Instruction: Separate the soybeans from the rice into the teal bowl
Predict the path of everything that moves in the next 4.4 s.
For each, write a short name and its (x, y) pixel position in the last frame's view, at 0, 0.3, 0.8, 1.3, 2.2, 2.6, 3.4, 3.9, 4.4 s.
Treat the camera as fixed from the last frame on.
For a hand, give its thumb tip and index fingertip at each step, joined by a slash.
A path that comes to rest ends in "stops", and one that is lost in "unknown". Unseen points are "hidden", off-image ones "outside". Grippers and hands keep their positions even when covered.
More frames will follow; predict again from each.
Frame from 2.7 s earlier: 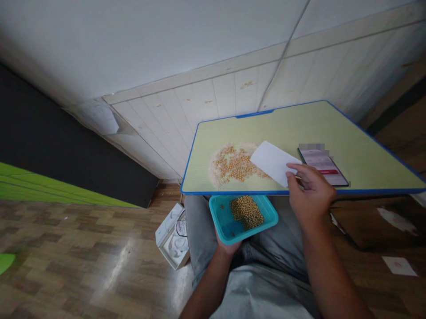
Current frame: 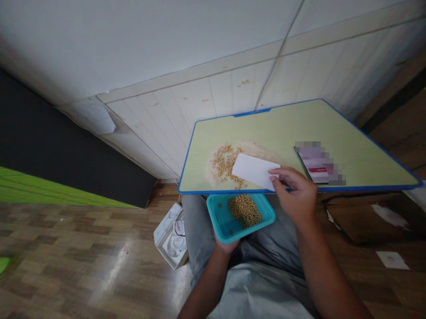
white plastic card: (256, 171) (254, 175) (250, 179) (257, 174) (259, 172) (255, 175) (251, 178) stops

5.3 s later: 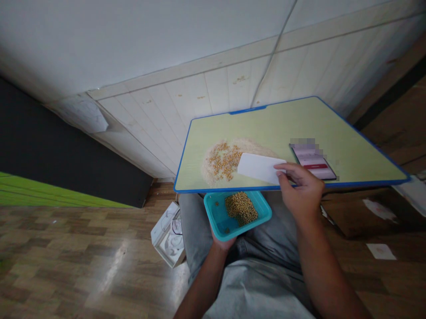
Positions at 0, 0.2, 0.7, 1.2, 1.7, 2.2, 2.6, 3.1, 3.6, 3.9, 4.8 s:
white plastic card: (262, 168) (270, 161) (270, 160) (266, 157) (262, 151) (255, 158) (252, 162) (255, 163) (253, 168) (253, 168) (253, 173)
right hand: (277, 173)/(273, 169) (285, 169)/(282, 165) (282, 169)/(280, 164) (279, 166)/(275, 160) (276, 160)/(269, 155) (271, 164)/(264, 160) (269, 166)/(262, 163) (270, 168)/(264, 166) (270, 171)/(265, 168) (270, 171)/(265, 168) (269, 174)/(265, 171)

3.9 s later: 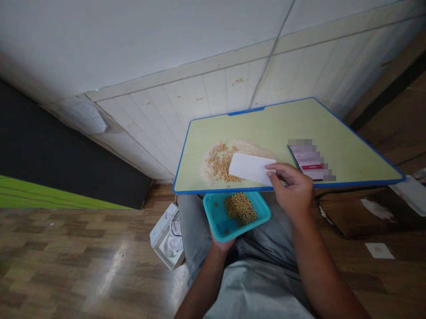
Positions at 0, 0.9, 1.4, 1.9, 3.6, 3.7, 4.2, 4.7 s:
white plastic card: (252, 168) (252, 174) (253, 175) (256, 173) (259, 175) (260, 175) (260, 176) (255, 177)
right hand: (269, 172)/(264, 169) (268, 175)/(263, 172) (270, 174)/(266, 173) (273, 174)/(269, 172) (275, 174)/(272, 172) (275, 174)/(273, 172) (276, 174)/(273, 172) (272, 175)/(267, 173)

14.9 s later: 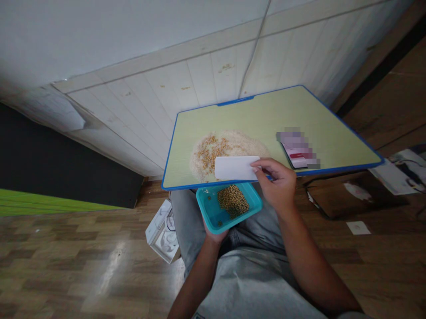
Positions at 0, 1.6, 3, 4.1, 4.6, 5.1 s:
white plastic card: (238, 168) (240, 164) (247, 157) (236, 166) (235, 168) (234, 169)
right hand: (254, 168)/(249, 167) (255, 165)/(252, 162) (262, 162)/(259, 160) (253, 166)/(249, 166) (251, 167)/(247, 168) (250, 168)/(246, 169)

